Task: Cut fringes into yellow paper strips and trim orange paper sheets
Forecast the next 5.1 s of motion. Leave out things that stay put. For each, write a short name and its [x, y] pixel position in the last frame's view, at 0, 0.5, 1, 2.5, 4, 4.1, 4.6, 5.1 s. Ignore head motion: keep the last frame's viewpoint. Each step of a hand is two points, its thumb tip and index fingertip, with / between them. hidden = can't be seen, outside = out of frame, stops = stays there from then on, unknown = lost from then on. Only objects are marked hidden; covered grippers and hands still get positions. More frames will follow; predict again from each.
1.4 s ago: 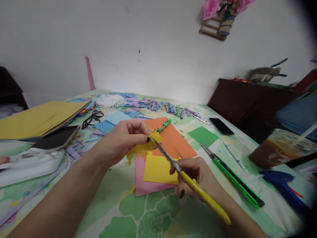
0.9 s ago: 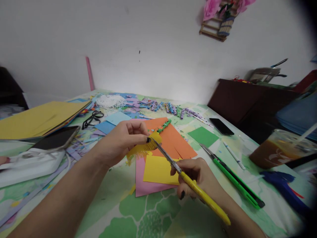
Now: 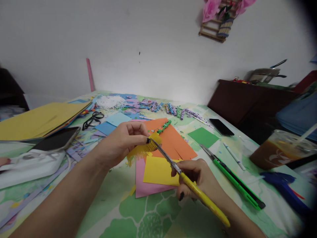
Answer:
right hand: [172, 197]/[179, 187] [173, 197]/[177, 185] [179, 198]/[172, 180] [171, 198]/[174, 183] [171, 198]/[176, 185] [171, 201]/[177, 186] [169, 203]/[175, 186] [170, 196]/[175, 185]

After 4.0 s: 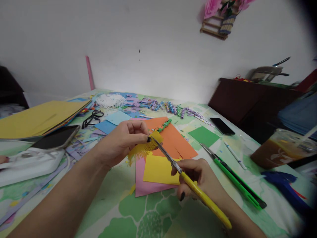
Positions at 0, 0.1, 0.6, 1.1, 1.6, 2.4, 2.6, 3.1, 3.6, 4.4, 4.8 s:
right hand: [171, 198]/[176, 185] [171, 201]/[177, 185] [169, 202]/[176, 185] [171, 196]/[175, 184] [179, 196]/[175, 179] [180, 199]/[173, 179] [178, 200]/[173, 180] [179, 200]/[173, 181] [177, 200]/[175, 181] [170, 201]/[175, 183] [170, 201]/[176, 185]

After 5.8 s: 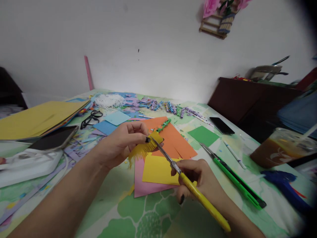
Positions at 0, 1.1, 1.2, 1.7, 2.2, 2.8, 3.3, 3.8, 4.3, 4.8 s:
right hand: [168, 198]/[180, 188] [174, 200]/[173, 181] [175, 199]/[174, 181] [171, 202]/[176, 183] [171, 202]/[177, 185] [171, 200]/[174, 184] [170, 199]/[177, 186] [169, 199]/[177, 185] stops

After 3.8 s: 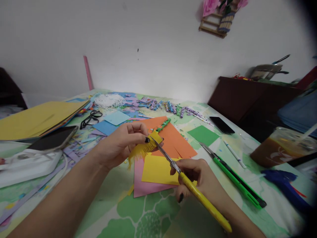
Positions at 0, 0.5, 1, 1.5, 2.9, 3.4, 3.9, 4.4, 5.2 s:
right hand: [168, 199]/[176, 185] [169, 198]/[177, 186] [167, 198]/[178, 186] [167, 196]/[177, 187] [176, 199]/[177, 180] [172, 200]/[176, 182] [168, 199]/[175, 182] [168, 194]/[171, 181] [169, 194]/[172, 180]

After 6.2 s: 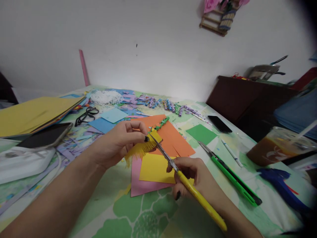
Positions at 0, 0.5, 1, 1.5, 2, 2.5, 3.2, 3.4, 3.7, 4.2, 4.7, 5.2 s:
right hand: [166, 197]/[168, 181] [166, 198]/[173, 183] [166, 193]/[171, 181] [166, 194]/[171, 182] [164, 195]/[174, 184] [165, 194]/[173, 184] [164, 192]/[171, 182] [164, 192]/[171, 182] [162, 194]/[172, 182] [162, 195]/[173, 183] [166, 198]/[171, 183] [167, 197]/[169, 182]

